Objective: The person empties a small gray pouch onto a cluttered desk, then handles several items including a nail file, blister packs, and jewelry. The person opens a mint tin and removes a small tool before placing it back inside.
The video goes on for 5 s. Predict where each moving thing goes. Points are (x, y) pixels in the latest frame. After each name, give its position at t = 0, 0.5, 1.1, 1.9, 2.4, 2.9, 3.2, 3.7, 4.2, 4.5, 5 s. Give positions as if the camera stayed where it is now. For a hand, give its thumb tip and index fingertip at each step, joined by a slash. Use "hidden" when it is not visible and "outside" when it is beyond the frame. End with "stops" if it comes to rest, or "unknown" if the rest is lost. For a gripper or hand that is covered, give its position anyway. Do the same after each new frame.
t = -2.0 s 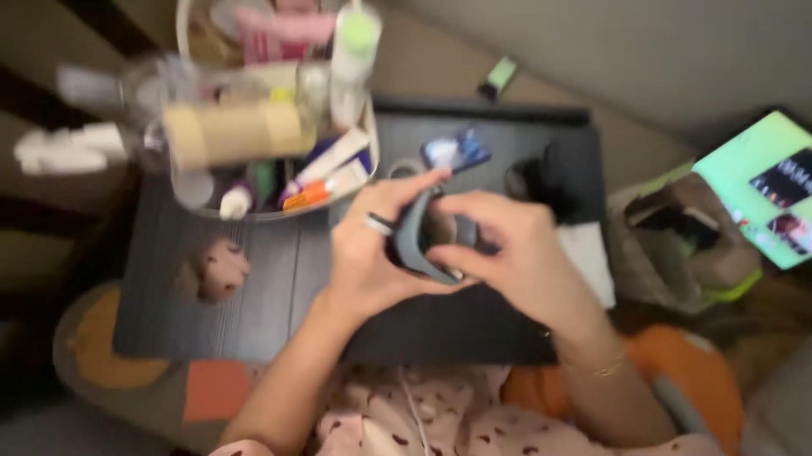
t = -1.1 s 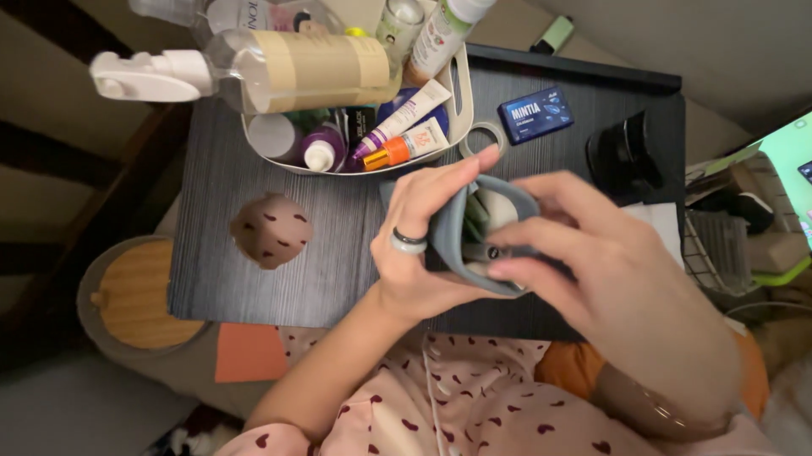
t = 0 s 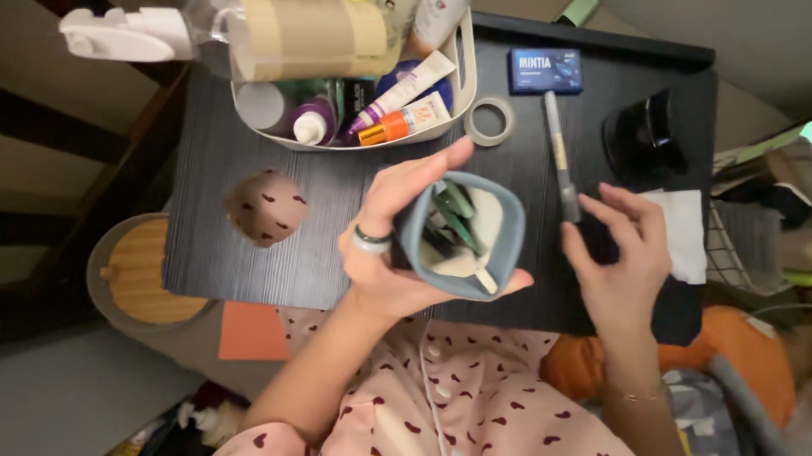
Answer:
gray-blue squeeze pouch: (459, 234) (437, 220) (505, 250) (418, 238) (376, 230) (284, 224) (328, 212) (255, 258) (303, 293) (320, 288) (338, 261)
mint green snap case: (457, 215) hidden hidden (523, 225) (499, 210) (578, 171) (521, 182) (470, 190) stops
clear sleeve of thin tools: hidden hidden hidden hidden (493, 234) (562, 199) (505, 200) (467, 208) (455, 210) stops
left hand: (521, 275)/(439, 154) (574, 284)/(573, 198) (447, 238)/(473, 190) (365, 278)/(372, 201) (334, 276)/(326, 208) (265, 272)/(246, 210) (359, 301)/(312, 162) (388, 299)/(350, 184) (363, 341)/(305, 244) (387, 340)/(342, 225) (392, 311)/(362, 211)
right hand: (570, 225)/(587, 198) (521, 260)/(533, 171) (506, 262)/(508, 211) (511, 251)/(505, 230) (523, 230)/(516, 217) (591, 191)/(588, 181) (541, 212)/(559, 177) (499, 226)/(496, 202) (341, 294)/(317, 273) (349, 282)/(331, 247) (441, 251)/(430, 243)

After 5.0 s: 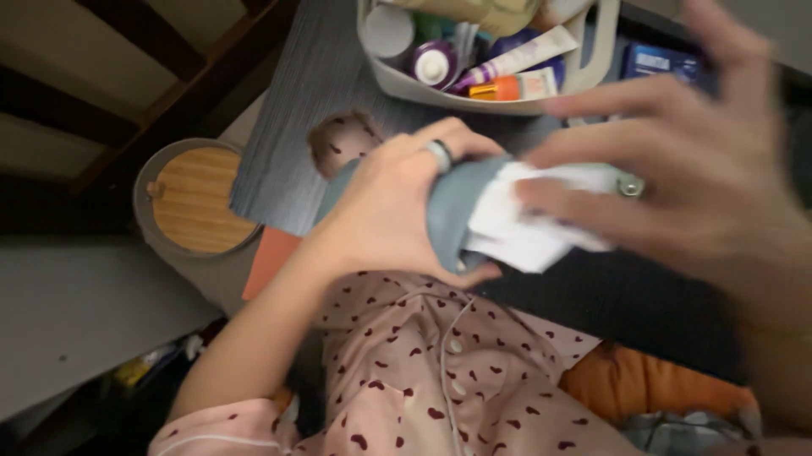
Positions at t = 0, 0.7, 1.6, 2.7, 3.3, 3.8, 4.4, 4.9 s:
gray-blue squeeze pouch: (450, 209) (445, 198) (451, 239) (484, 236) (505, 253) (467, 218) (435, 195) (370, 168)
white packet with gold jewelry: (527, 215) (633, 123) stops
white blister pack with blue print: hidden (657, 194) (700, 144) stops
green and white sachets: hidden hidden hidden hidden hidden (559, 307) (621, 244) (599, 204)
left hand: (490, 272)/(491, 165) (485, 248)/(487, 157) (480, 295)/(505, 202) (441, 199)/(427, 155) (449, 170)/(443, 149) (403, 136)/(392, 127) (429, 235)/(446, 142) (470, 270)/(497, 127)
right hand: (556, 226)/(550, 214) (676, 236)/(667, 164) (470, 289)/(448, 263) (476, 242)/(463, 210) (544, 288)/(523, 264) (569, 289)/(544, 260) (634, 262)/(629, 235) (611, 226)/(644, 197)

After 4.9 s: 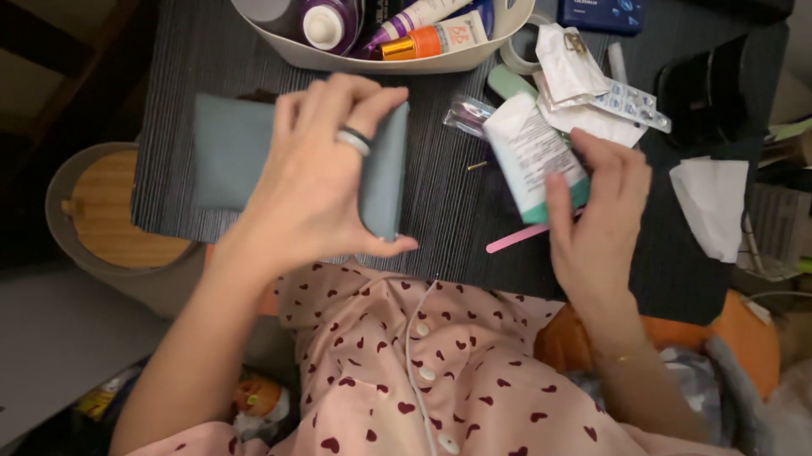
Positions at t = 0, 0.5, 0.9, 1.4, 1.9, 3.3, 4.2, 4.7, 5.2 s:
gray-blue squeeze pouch: (266, 155) (343, 235) (343, 268) (259, 165) (336, 202) (314, 144) stops
green and white sachets: (535, 158) (556, 137) stops
pink tweezers: (523, 236) (523, 236) (523, 236) (523, 236) (523, 236) (570, 226) (640, 239) (629, 233) (616, 225)
left hand: (403, 251)/(399, 87) (365, 376)/(350, 149) (361, 399)/(343, 213) (436, 288)/(433, 193) (463, 310)/(497, 220) (518, 252)/(527, 225) (606, 248)/(599, 250) (590, 248)/(595, 254) (580, 247)/(584, 245)
right hand: (550, 180)/(580, 144) (605, 149)/(607, 125) (573, 175)/(588, 172) (380, 377)/(381, 279) (434, 371)/(419, 286) (572, 249)/(608, 212) (662, 252)/(668, 218) (644, 231)/(644, 205) (626, 222)/(623, 194)

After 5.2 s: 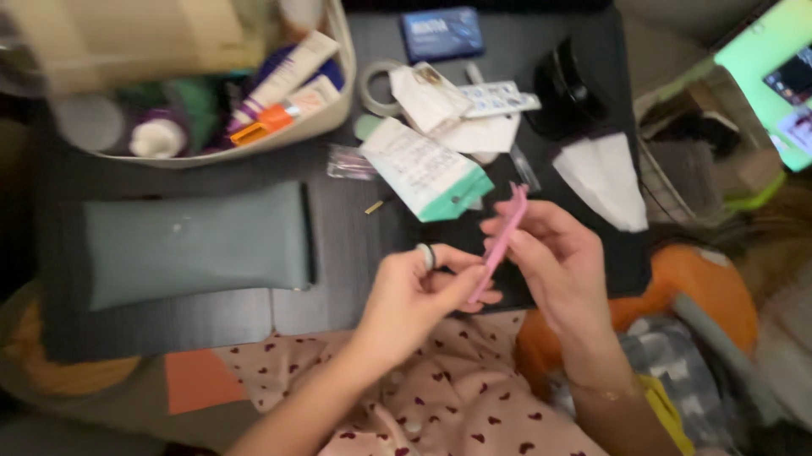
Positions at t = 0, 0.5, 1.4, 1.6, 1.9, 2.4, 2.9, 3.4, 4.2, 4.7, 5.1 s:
white packet with gold jewelry: (429, 98) (429, 98) (422, 110) (427, 128) (439, 137) (464, 194) (462, 202) (454, 196) (524, 173) (491, 214) (547, 183)
white hang-hole bag with silver jewelry: (480, 133) (480, 133) (480, 133) (480, 133) (480, 133) (480, 133) (480, 133) (480, 133) (480, 133) (480, 133) (463, 129)
green and white sachets: (426, 170) (426, 170) (426, 170) (426, 170) (426, 170) (426, 170) (426, 170) (426, 170) (426, 170) (426, 170) (370, 161)
pink tweezers: (500, 243) (480, 215) (556, 190) (553, 191) (524, 163) (522, 155) (520, 147) (517, 138) stops
tiny clear bag with pink pieces: hidden hidden hidden hidden hidden (439, 163) (423, 183) (410, 197) hidden hidden (322, 201)
left hand: (473, 275)/(483, 268) (442, 264)/(453, 259) (409, 150)/(412, 93) (409, 167)/(417, 135) (408, 169)/(409, 145) (422, 200)/(406, 161) (411, 208)/(408, 184) (412, 227)/(395, 213) (321, 223)/(317, 197) (379, 224)/(384, 186) (459, 194)/(462, 182)
right hand: (514, 235)/(506, 207) (484, 221)/(484, 199) (560, 181)/(604, 131) (548, 181)/(576, 144) (520, 176)/(540, 137) (479, 182)/(483, 140) (470, 188)/(472, 157) (462, 191)/(462, 152) (529, 172)/(548, 150) (502, 240)/(513, 231) (558, 204)/(579, 191)

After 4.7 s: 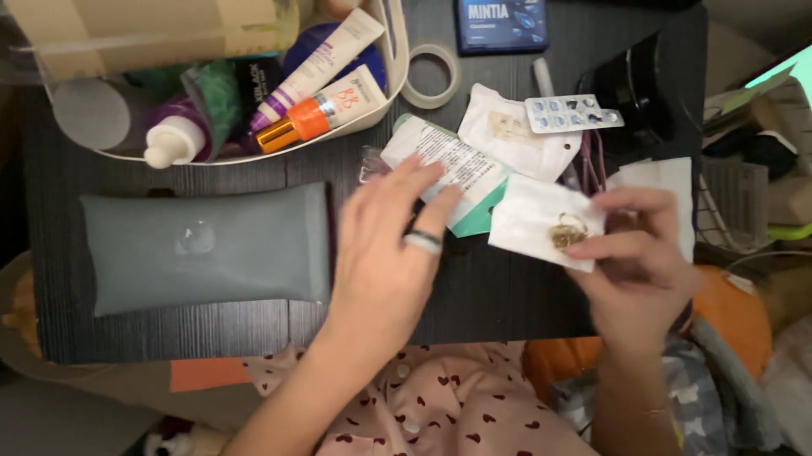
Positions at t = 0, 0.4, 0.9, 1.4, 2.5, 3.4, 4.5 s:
white packet with gold jewelry: (547, 223) (621, 198) (610, 198) (611, 161) (602, 199) (523, 213) (508, 219)
white hang-hole bag with silver jewelry: (511, 133) (534, 125) (543, 35) (590, 71) (716, 190) (604, 210) (542, 276)
green and white sachets: (454, 175) (422, 151) (441, 135) (460, 167) (425, 186) (350, 249) (350, 249)
left hand: (433, 229)/(446, 189) (518, 200)/(522, 186) (496, 115)/(484, 86) (520, 167)/(519, 73) (369, 128)/(341, 120) (516, 249)/(498, 184) (488, 239)/(476, 201)
right hand: (560, 257)/(579, 251) (632, 226)/(664, 218) (620, 224)/(651, 210) (629, 203)/(664, 179) (680, 218)/(700, 183) (607, 223)/(577, 181) (562, 247)/(583, 215)

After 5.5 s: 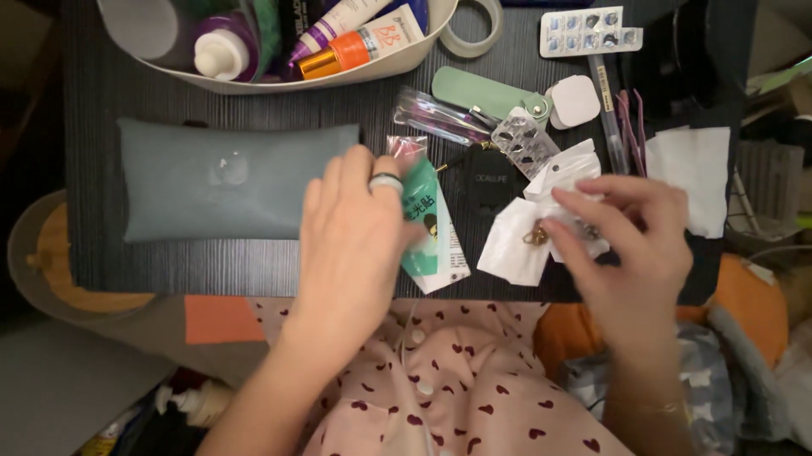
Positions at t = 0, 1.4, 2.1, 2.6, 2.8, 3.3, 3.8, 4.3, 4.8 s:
white hang-hole bag with silver jewelry: (568, 190) (595, 172) stops
green and white sachets: (429, 225) (620, 189) (669, 185) (669, 185) (669, 185) (669, 185) (669, 185) (650, 213) (617, 221)
round black compact: (490, 180) (477, 166) (480, 170) (479, 142) (481, 146) (376, 107) (376, 125) (396, 125) (403, 123)
black hair ties with gold beads: hidden (505, 148) (505, 177) (547, 221) (515, 221) (477, 194) stops
silver blister pack with dark pills: (524, 143) (524, 143) (524, 143) (524, 143) (524, 143) (534, 135) (526, 156) (540, 165) (540, 165)
left hand: (419, 241)/(402, 156) (465, 196)/(473, 127) (480, 192)/(476, 169) (456, 154)/(442, 112) (443, 147)/(461, 140) (360, 104)/(337, 69) (368, 113)/(333, 107) (380, 102)/(354, 118) (387, 122)/(366, 105)
right hand: (548, 221)/(565, 192) (570, 217)/(611, 162) (513, 177)/(524, 164) (537, 201)/(556, 180) (534, 212)/(524, 170) (539, 165)/(544, 127) (501, 168)/(503, 136) (664, 171)/(678, 154) (596, 135)/(612, 71)

